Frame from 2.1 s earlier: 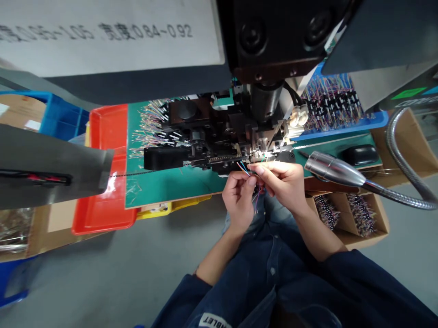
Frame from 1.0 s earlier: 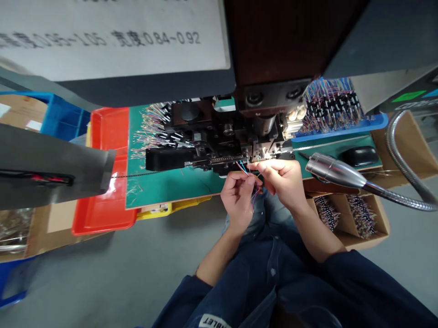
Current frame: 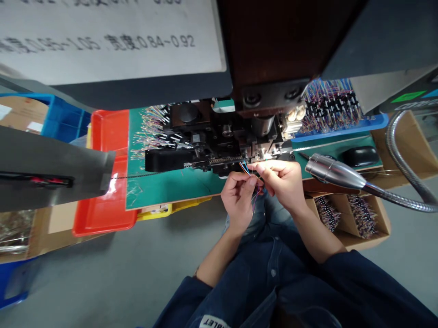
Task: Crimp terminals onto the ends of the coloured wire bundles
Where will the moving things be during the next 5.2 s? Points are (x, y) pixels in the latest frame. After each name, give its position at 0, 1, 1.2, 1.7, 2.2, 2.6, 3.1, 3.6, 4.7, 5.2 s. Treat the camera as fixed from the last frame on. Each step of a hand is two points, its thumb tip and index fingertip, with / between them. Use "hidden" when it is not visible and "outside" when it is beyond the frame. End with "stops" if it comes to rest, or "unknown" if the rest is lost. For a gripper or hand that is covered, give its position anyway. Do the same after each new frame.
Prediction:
right hand: (253, 164)/(246, 171) (253, 167)/(247, 171) (250, 171)/(248, 175) (256, 160)/(251, 175) (250, 167)/(246, 172) (257, 161)/(250, 174) (255, 161)/(251, 170) (253, 172)/(259, 190) (251, 168)/(249, 174) (254, 165)/(251, 177)

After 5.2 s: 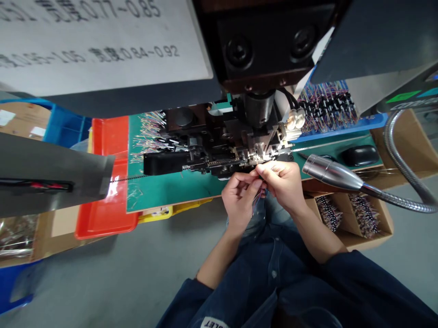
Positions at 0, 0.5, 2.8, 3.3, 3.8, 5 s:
coloured wire bundle with black sleeve: hidden hidden hidden hidden (188, 188) (237, 203)
coloured wire bundle with black sleeve: hidden hidden hidden hidden (174, 178) (204, 180)
left hand: (258, 179)/(255, 183) (257, 179)/(252, 184) (234, 197)/(235, 195) (182, 169)/(174, 165) (189, 188)/(190, 186) (205, 192)/(209, 184)
right hand: (251, 166)/(250, 178) (253, 162)/(249, 174) (360, 95)/(354, 95) unknown

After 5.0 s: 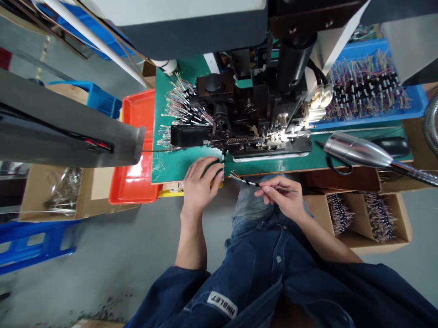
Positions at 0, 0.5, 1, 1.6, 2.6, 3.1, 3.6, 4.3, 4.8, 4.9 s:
coloured wire bundle with black sleeve: (250, 183) (265, 184) (271, 190) (270, 190) (273, 199) (269, 199) (269, 202) (268, 203) (270, 194) (269, 193)
left hand: (220, 172)/(225, 165) (272, 195)/(267, 192) (276, 198)/(273, 203) (269, 177)/(266, 178) (282, 192)/(271, 192) (277, 189)/(271, 190) (279, 192)/(270, 190) (278, 194)/(270, 195) (274, 183)/(268, 186) (273, 180)/(267, 184)
right hand: (263, 187)/(260, 186) (276, 191)/(271, 177) (274, 194)/(273, 193) (269, 199)/(272, 200) (279, 188)/(281, 190) (293, 169)/(285, 165) (274, 188)/(271, 182) (273, 186)/(270, 186) (274, 173)/(267, 167) (273, 172)/(266, 167)

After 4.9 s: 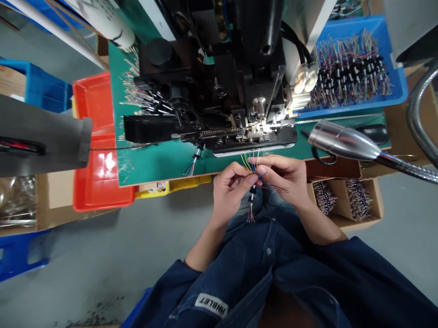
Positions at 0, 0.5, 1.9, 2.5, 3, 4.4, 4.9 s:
coloured wire bundle with black sleeve: (253, 190) (253, 175) (254, 168) stops
left hand: (257, 175)/(251, 179) (254, 164)/(248, 167) (251, 159)/(248, 162) (248, 155)/(244, 158) (251, 159)/(248, 161) stops
right hand: (255, 168)/(248, 161) (255, 151)/(247, 155) (251, 141)/(242, 150) (253, 133)/(243, 147) (251, 140)/(245, 152) (253, 133)/(247, 150) (249, 140)/(243, 152)

